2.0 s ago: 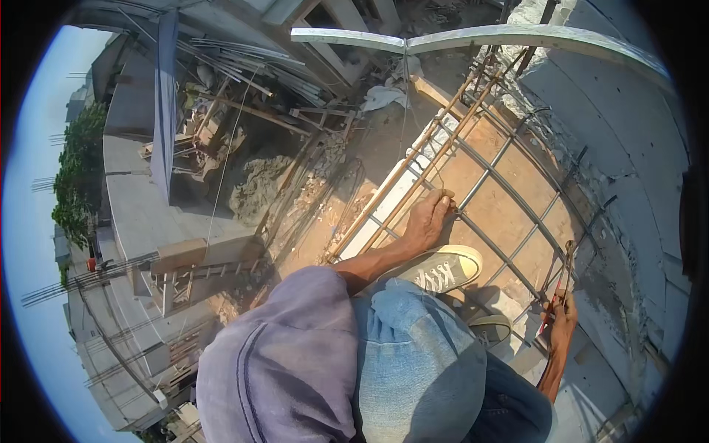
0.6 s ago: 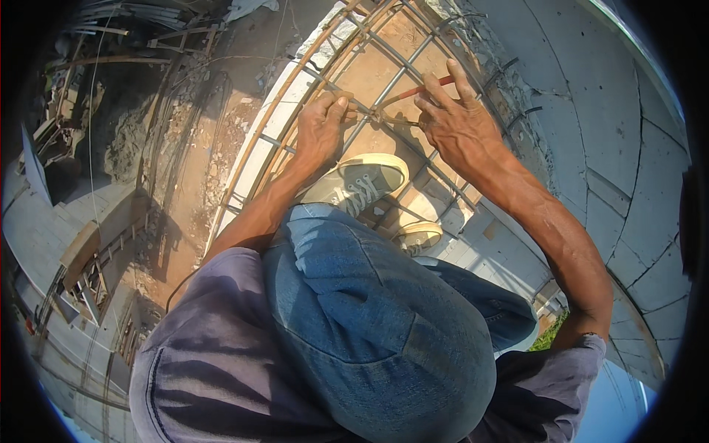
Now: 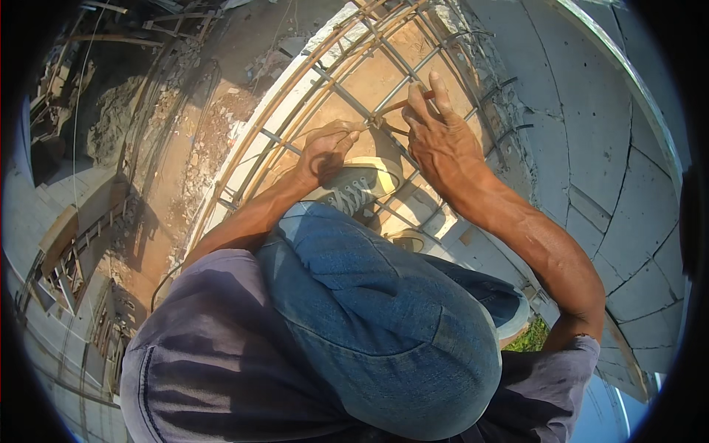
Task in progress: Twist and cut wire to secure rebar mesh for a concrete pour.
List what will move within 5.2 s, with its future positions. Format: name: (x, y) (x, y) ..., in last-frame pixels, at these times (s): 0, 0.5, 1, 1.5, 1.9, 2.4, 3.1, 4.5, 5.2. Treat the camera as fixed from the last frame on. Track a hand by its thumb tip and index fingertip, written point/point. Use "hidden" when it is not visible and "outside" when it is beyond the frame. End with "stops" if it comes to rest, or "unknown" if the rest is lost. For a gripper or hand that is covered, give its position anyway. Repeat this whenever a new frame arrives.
steel pincers with one red handle: (405, 115) (405, 113) (406, 115) (436, 102) (431, 130) (420, 135) (413, 137) (430, 139) (431, 135)
thin tie wire: (364, 124) (367, 116) (368, 113) (371, 117) (374, 119) (369, 116) (377, 117) hidden hidden
left hand: (355, 132)/(356, 128) (357, 114)/(361, 108) (348, 95)/(356, 97) (353, 107)/(360, 109) (354, 96)/(362, 98) (359, 90)/(363, 91) (375, 113)/(376, 107) (420, 154)/(426, 152) (428, 162)/(419, 153)
right hand: (426, 143)/(424, 127) (427, 143)/(431, 131) (425, 141)/(431, 132) (462, 115)/(449, 115) (451, 146)/(436, 142) (433, 157)/(426, 153) (441, 148)/(444, 139) (451, 148)/(445, 139) (455, 156)/(454, 156)

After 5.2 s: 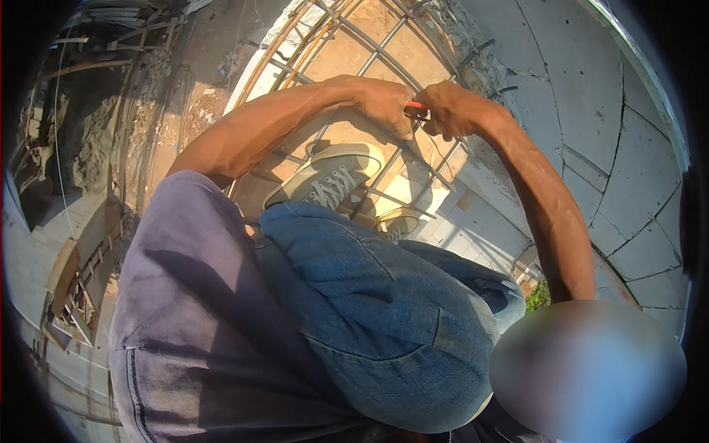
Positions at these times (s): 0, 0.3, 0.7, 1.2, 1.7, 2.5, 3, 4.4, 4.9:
steel pincers with one red handle: (410, 110) (409, 98) (421, 94) (407, 99) (395, 104) (425, 112) (462, 98) (410, 173) (410, 173)
thin tie wire: hidden hidden hidden hidden hidden hidden hidden (426, 136) (391, 117)
left hand: (409, 140)/(399, 131) (408, 131)/(395, 118) (425, 115)/(422, 87) (394, 128)/(390, 127) (398, 119)/(401, 92) (412, 135)/(409, 121) outside/(469, 43) (424, 142)/(415, 135) (385, 129)/(377, 139)
right hand: (438, 129)/(438, 129) (436, 94)/(428, 76) (444, 106)/(437, 95) (415, 114)/(416, 100) (409, 106)/(415, 100) (419, 126)/(432, 129) (508, 141)/(478, 148) (446, 135)/(429, 132) (413, 90)/(404, 91)

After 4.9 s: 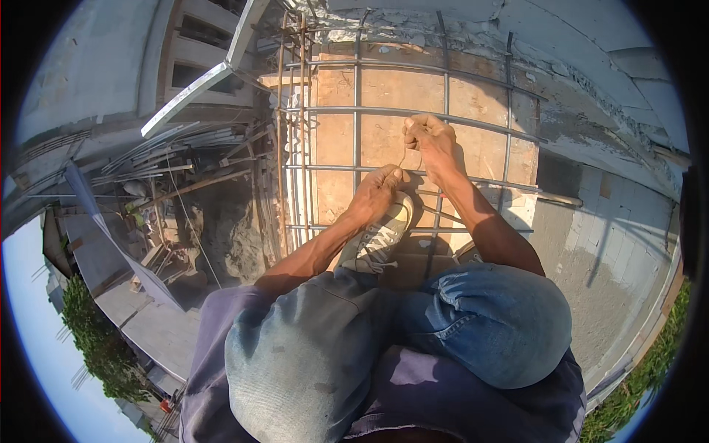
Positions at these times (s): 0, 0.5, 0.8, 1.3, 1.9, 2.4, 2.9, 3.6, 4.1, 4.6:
thin tie wire: (403, 157) (398, 143) (387, 139) (379, 134) (377, 121) (374, 120) (364, 113) (360, 98) (357, 88) (389, 111)
left hand: (401, 172)/(405, 184) (403, 161)/(412, 169) (400, 166)/(409, 169) (386, 149)/(396, 145) (393, 139)/(403, 137) (395, 137)/(402, 134) (381, 125)/(393, 128) (356, 90)/(351, 87) outside (314, 133)/(322, 130)
right hand: (405, 122)/(402, 127) (398, 137)/(395, 132) (392, 143)/(391, 137) (381, 122)/(384, 119) (357, 94)/(365, 86) (353, 95)/(363, 95) (354, 97)/(359, 94) (386, 113)/(382, 113) (353, 106)/(359, 104) (459, 208)/(455, 187)

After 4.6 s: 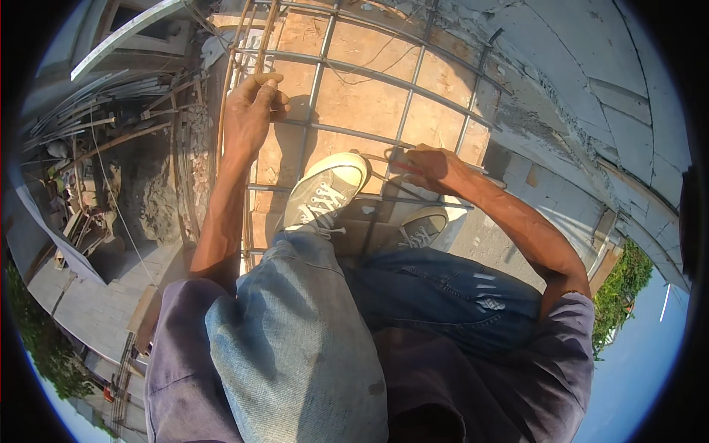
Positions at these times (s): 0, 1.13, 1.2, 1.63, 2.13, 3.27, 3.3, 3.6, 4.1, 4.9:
steel pincers with one red handle: (397, 172) (375, 49) (370, 49) (359, 46) (378, 61) (405, 40) (404, 40) (386, 32) (379, 24) (382, 21)
thin tie wire: (363, 71) (367, 70) (366, 70) (365, 69) (350, 87) (370, 107) (369, 108) (363, 83) (363, 81) (330, 85)
left hand: (274, 81)/(282, 79) (348, 66)/(358, 69) (349, 67)/(360, 69) (351, 68)/(361, 69) (352, 93)/(337, 71) (405, 62)/(397, 48) (402, 61)/(394, 48) (386, 60)/(394, 52) (389, 42)/(384, 36) (387, 54)/(385, 52)
right hand: (411, 181)/(409, 159) (436, 51)/(415, 47) (427, 48)/(405, 44) (402, 42)/(392, 44) (415, 77)/(437, 77) (420, 51)/(439, 54) (418, 52)/(439, 56) (402, 25)/(398, 13) (398, 25)/(384, 19) (390, 23)/(386, 10)

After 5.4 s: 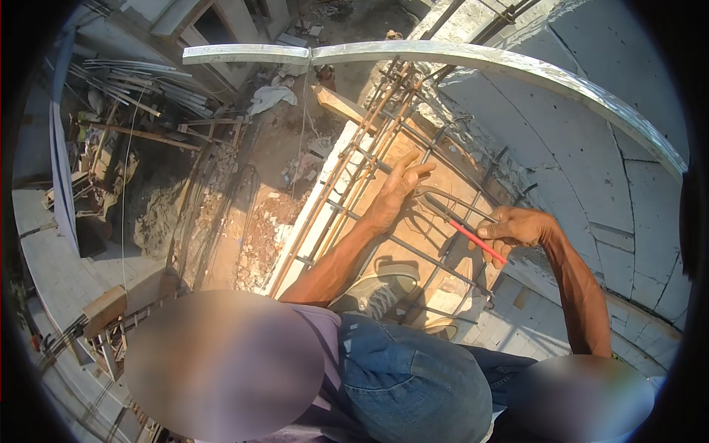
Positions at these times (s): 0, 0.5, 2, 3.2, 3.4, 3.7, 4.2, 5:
steel pincers with one red handle: (456, 216) (466, 224) (453, 261) (462, 273) stops
thin tie wire: (417, 216) (457, 238) (445, 239) (447, 231) (448, 231) (451, 230) (460, 229) (467, 224)
left hand: (411, 172)/(423, 159) (454, 244)/(443, 233) (436, 221)/(442, 220) (423, 234)/(419, 235) (432, 230)/(427, 231) (433, 228)/(434, 233) (439, 238)/(440, 242) (466, 216)/(461, 212)
right hand: (482, 232)/(480, 248) (478, 251)/(477, 262) (474, 251)/(458, 258) (485, 246)/(482, 242) (480, 243)/(477, 239) (474, 222)/(474, 215) (474, 225)/(477, 226) (462, 230)/(461, 230)

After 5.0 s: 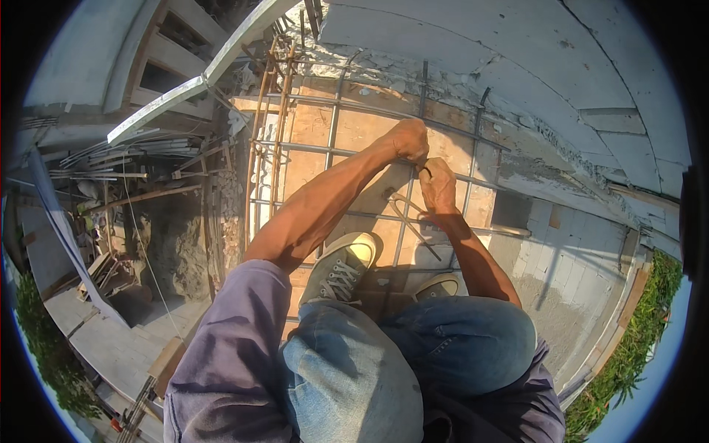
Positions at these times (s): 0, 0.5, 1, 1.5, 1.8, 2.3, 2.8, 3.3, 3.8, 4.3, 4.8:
steel pincers with one red handle: (415, 219) (415, 219) (415, 219) (415, 214) (441, 221) (464, 175) (452, 176) (452, 179) (452, 176) (444, 181) (458, 174)
thin tie wire: (422, 162) (422, 161) (421, 160) (436, 193) (436, 193) (443, 181) (440, 182) (443, 180) (431, 181) (427, 182) (436, 183)
left hand: (423, 153)/(416, 150) (460, 150)/(459, 147) (415, 123)/(412, 124) (382, 151)/(386, 156) (381, 155)/(386, 160) (434, 176)/(434, 179) (434, 179)/(438, 177) (437, 174)/(442, 175) (428, 175)/(432, 178) (424, 177)/(429, 180) (430, 179)/(436, 178)
right hand: (426, 169)/(425, 171) (419, 174)/(418, 172) (421, 161)/(430, 161) (425, 236)/(425, 216) (457, 245)/(451, 235) (494, 192)/(482, 188) (487, 191)/(483, 186) (487, 200)/(478, 192) (485, 198)/(478, 190) (470, 203)/(462, 193) (483, 185)/(490, 176)

